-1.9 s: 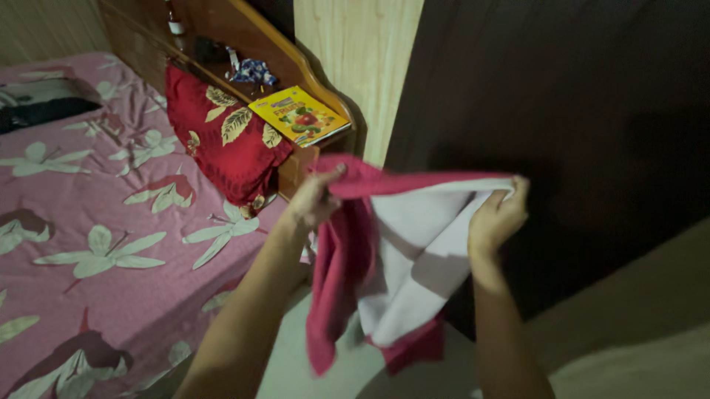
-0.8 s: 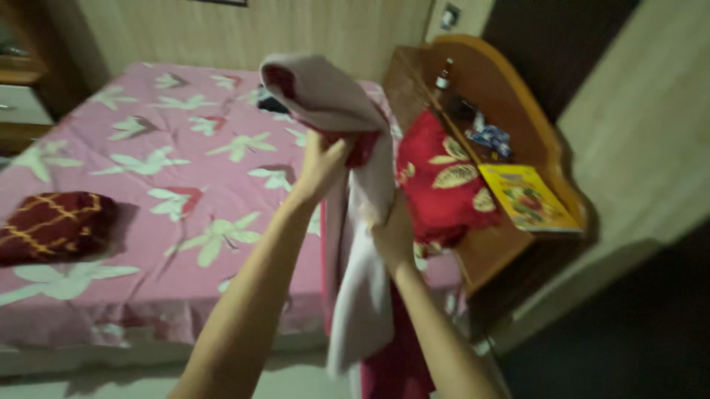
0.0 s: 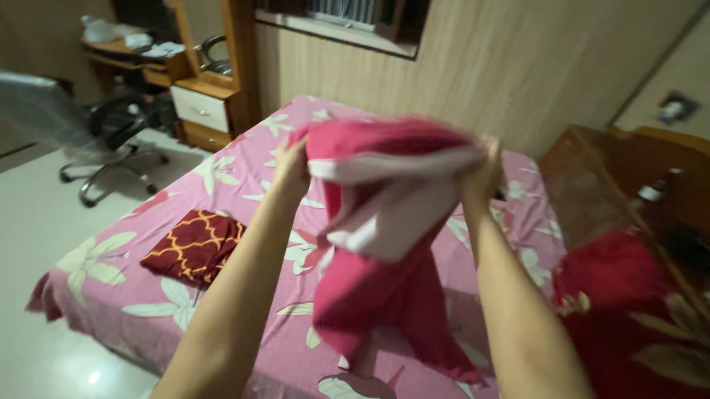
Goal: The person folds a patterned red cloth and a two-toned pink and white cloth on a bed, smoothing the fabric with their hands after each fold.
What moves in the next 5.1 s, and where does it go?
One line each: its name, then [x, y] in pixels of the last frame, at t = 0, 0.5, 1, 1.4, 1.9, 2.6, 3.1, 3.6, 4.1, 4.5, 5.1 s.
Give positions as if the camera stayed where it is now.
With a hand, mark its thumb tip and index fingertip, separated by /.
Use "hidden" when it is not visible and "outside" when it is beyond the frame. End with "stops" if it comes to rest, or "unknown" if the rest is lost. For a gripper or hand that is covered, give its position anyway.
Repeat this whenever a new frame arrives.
pink and white cloth: [383, 227] [364, 289] [379, 162] [357, 248] [358, 246] [369, 233] [373, 232] [376, 231] [379, 227] [386, 229] [388, 235]
left hand: [309, 136]/[312, 131] [278, 226]/[276, 221] [268, 110]/[268, 93] [298, 225]/[299, 225] [384, 268]/[377, 263] [383, 225]/[389, 221] [349, 188]/[353, 184] [360, 199]/[357, 199] [378, 214]/[375, 202] [365, 217]/[365, 209] [378, 217]/[379, 207]
right hand: [470, 159]/[478, 142] [426, 273]/[425, 268] [474, 146]/[480, 138] [413, 253]/[409, 244] [390, 265]/[394, 259] [393, 242]/[396, 229] [410, 230]/[417, 229] [407, 204]/[419, 201] [417, 203]/[420, 197] [434, 192]/[453, 183] [414, 204]/[416, 201]

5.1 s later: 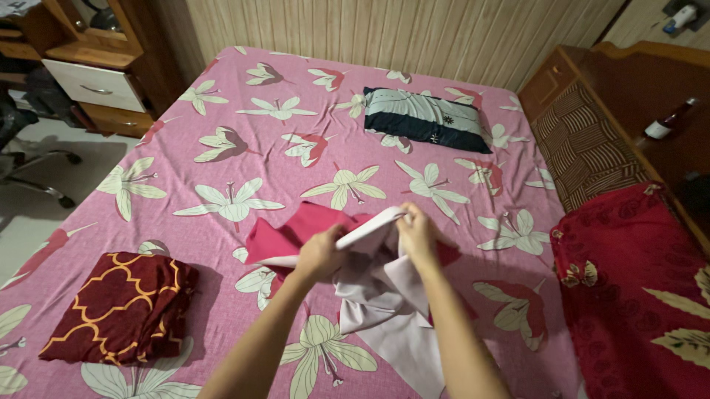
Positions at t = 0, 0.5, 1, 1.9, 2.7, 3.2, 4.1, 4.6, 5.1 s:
pink and white cloth: [366, 272] [370, 268] [373, 280] [382, 281] [392, 279] [397, 274] [401, 278] [390, 265] [376, 272]
left hand: [347, 248]/[346, 231] [346, 230]/[346, 219] [372, 238]/[361, 228] [387, 228]/[376, 217] [366, 237]/[366, 243] [392, 207]/[395, 212] [372, 214]/[386, 225] [331, 191]/[337, 195] [287, 187]/[300, 200]
right hand: [395, 218]/[396, 212] [397, 231]/[415, 197] [393, 226]/[397, 219] [399, 227]/[402, 210] [448, 214]/[449, 212] [425, 207]/[435, 205] [378, 222]/[392, 216] [387, 235]/[408, 216] [371, 228]/[367, 227]

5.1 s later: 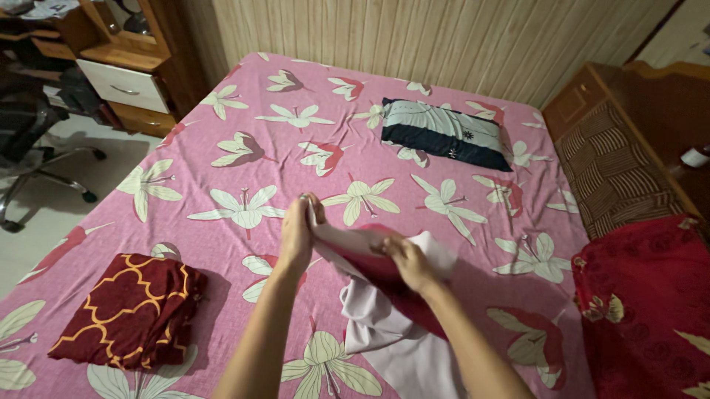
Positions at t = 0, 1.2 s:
pink and white cloth: [390, 290] [348, 262]
left hand: [303, 200]/[316, 214] [270, 212]/[260, 214]
right hand: [387, 244]/[382, 242] [375, 210]/[376, 204]

